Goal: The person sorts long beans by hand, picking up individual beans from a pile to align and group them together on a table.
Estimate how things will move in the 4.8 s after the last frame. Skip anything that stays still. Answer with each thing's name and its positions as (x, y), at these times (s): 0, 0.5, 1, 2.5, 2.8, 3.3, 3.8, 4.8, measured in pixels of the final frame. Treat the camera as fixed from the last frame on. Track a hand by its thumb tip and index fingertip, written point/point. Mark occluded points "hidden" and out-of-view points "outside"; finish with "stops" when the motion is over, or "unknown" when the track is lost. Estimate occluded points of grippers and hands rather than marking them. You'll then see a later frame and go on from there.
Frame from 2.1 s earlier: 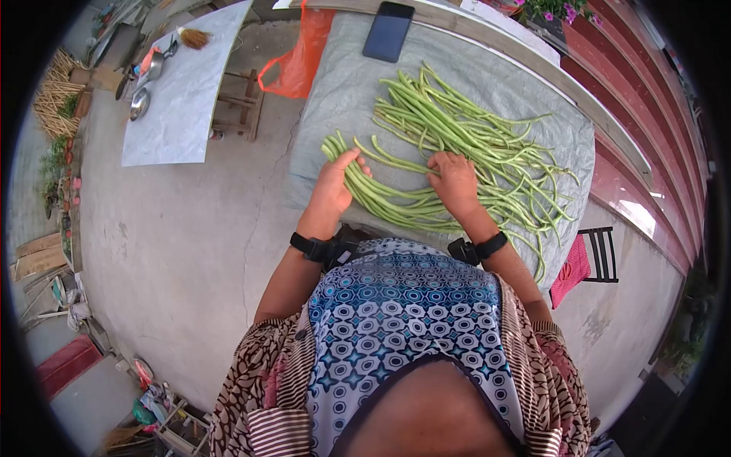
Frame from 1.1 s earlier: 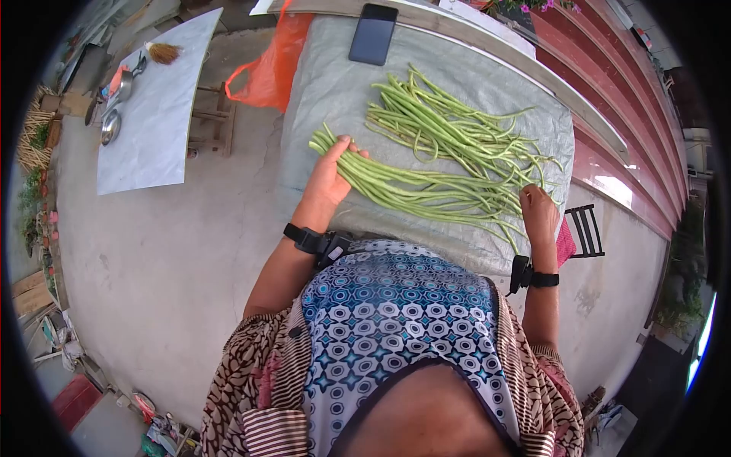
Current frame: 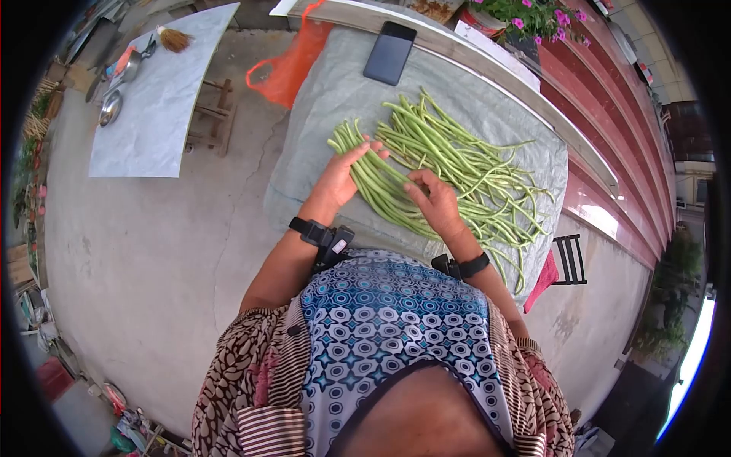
bunch of long green beans: (394, 203) (403, 206) (406, 207) (400, 202) (404, 202) (402, 202) (408, 202) (474, 170)
left hand: (365, 143)/(369, 139) (363, 145)/(364, 147) (367, 145)/(368, 141) (372, 148)/(379, 146) (371, 147)/(374, 139) (373, 148)/(378, 142) (373, 147)/(378, 142) (413, 106)/(419, 113)
right hand: (406, 189)/(412, 182) (437, 210)/(447, 208) (469, 174)/(474, 163) (416, 182)/(421, 175) (440, 151)/(446, 143) (416, 177)/(419, 168) (430, 159)/(437, 153) (548, 224)/(537, 180)

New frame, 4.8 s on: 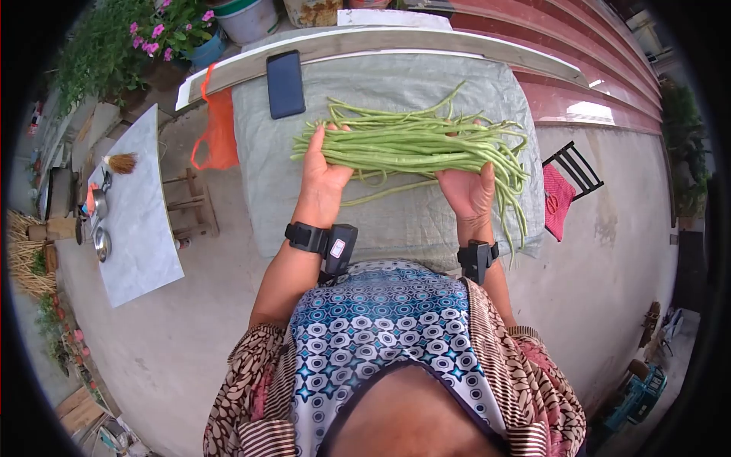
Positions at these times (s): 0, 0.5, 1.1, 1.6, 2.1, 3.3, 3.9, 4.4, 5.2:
bunch of long green beans: (405, 149) (404, 152) (396, 171) (397, 161) (388, 163) hidden hidden hidden hidden
bunch of long green beans: hidden hidden hidden hidden hidden (393, 197) (386, 215) (376, 220) (367, 215)
left hand: (320, 125)/(329, 127) (322, 135)/(328, 136) (314, 153)/(315, 151) (302, 146)/(318, 151) (307, 165)/(313, 163) (307, 166)/(316, 176) (301, 182)/(311, 188) (317, 176)/(332, 171) (311, 175)/(324, 179)
right hand: (494, 166)/(468, 125) (537, 142)/(511, 125) (520, 160)/(530, 158) (362, 209)/(356, 184) (394, 211)/(388, 201) (478, 177)/(482, 178) (539, 171)/(539, 160) (396, 160)/(391, 148) (399, 214)/(393, 205)

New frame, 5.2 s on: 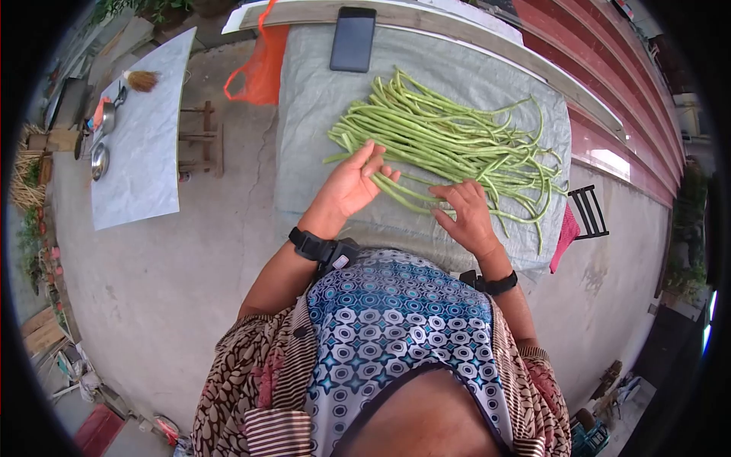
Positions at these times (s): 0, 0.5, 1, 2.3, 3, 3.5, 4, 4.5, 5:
bunch of long green beans: (411, 200) (425, 200) (414, 209) (412, 198) (402, 221) (399, 223) (404, 220) (407, 209) (408, 212)
left hand: (363, 141)/(376, 149) (336, 145)/(345, 155) (350, 145)/(364, 141) (340, 142)/(345, 155) (348, 153)/(362, 155) (347, 154)/(364, 157) (348, 149)/(364, 147) (335, 140)/(345, 131) (361, 148)/(371, 147)
right hand: (441, 208)/(439, 198) (563, 168)/(566, 163) (475, 174)/(476, 163) (495, 183)/(494, 177) (466, 156)/(470, 138) (461, 157)/(464, 146) (449, 211)/(448, 205) (548, 206)/(552, 196) (437, 169)/(441, 163)

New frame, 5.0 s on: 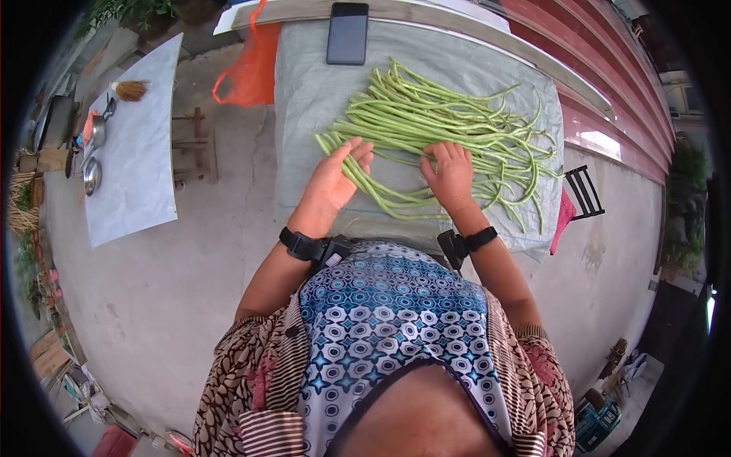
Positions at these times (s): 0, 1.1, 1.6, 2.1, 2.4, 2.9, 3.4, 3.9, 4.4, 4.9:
bunch of long green beans: (400, 203) (408, 205) (392, 204) (378, 197) (380, 195) (382, 197) (381, 195) (395, 197) (392, 199) (388, 198)
left hand: (348, 143)/(359, 140) (332, 143)/(342, 154) (312, 158)/(318, 162) (311, 159)/(317, 159) (317, 154)/(324, 152) (327, 147)/(337, 139) (335, 147)/(346, 141) (331, 153)/(337, 157) (329, 153)/(338, 152) (335, 152)/(344, 149)
right hand: (427, 158)/(430, 153) (552, 170)/(558, 163) (531, 170)/(528, 154) (389, 164)/(391, 148) (388, 162)/(391, 152) (376, 173)/(379, 167) (372, 169)/(376, 167) (499, 174)/(500, 169) (439, 167)/(438, 156) (384, 156)/(386, 147)

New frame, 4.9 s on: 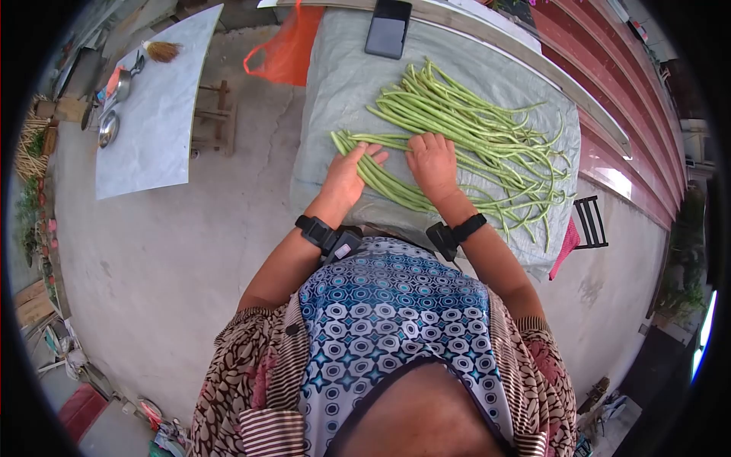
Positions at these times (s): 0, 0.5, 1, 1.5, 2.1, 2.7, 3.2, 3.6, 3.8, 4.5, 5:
bunch of long green beans: (407, 197) (402, 194) (398, 193) (410, 191) (391, 196) (389, 198) (400, 199) (399, 195) (400, 194) (407, 195) (421, 195)
left hand: (362, 142)/(371, 140) (364, 142)/(371, 140) (366, 144)/(374, 143) (351, 141)/(356, 143) (336, 147)/(341, 149) (342, 145)/(348, 143) (352, 140)/(355, 140) (354, 139)/(356, 141) (357, 139)/(357, 140) (370, 133)/(375, 125) (365, 124)/(368, 127)
right hand: (410, 154)/(413, 145) (407, 161)/(410, 153) (395, 171)/(399, 164) (452, 185)/(456, 181) (429, 163)/(431, 150) (414, 195)/(408, 184) (430, 159)/(429, 144) (428, 157)/(430, 148) (429, 155)/(431, 149) (420, 174)/(421, 167) (466, 181)/(472, 175)

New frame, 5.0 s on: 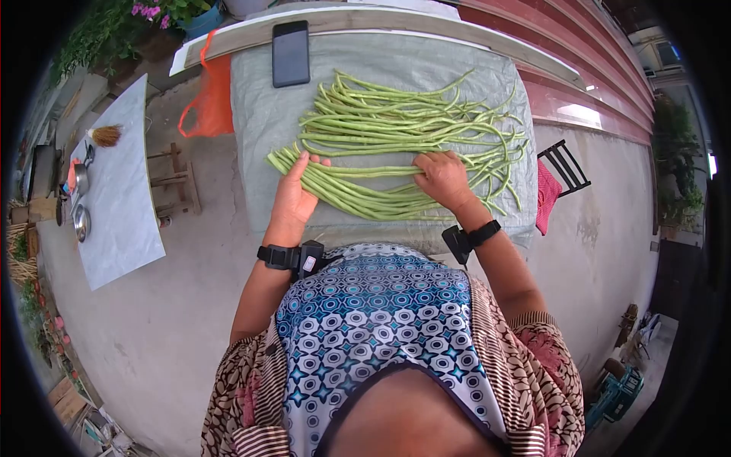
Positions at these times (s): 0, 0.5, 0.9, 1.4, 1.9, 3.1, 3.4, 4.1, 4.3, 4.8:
left hand: (302, 153)/(307, 154) (304, 161)/(305, 163) (301, 166)/(303, 168) (299, 166)/(298, 165) (307, 166)/(302, 162) (311, 165)/(310, 164) (310, 164)/(311, 162) (313, 164)/(313, 156) stops
right hand: (418, 174)/(421, 166) (496, 162)/(498, 155) (562, 177)/(560, 163) (419, 156)/(419, 146) (403, 153)/(404, 146) (384, 146)/(383, 138) (386, 154)/(381, 143) (378, 150)/(376, 138) (380, 135)/(377, 124) (365, 181)/(366, 171)

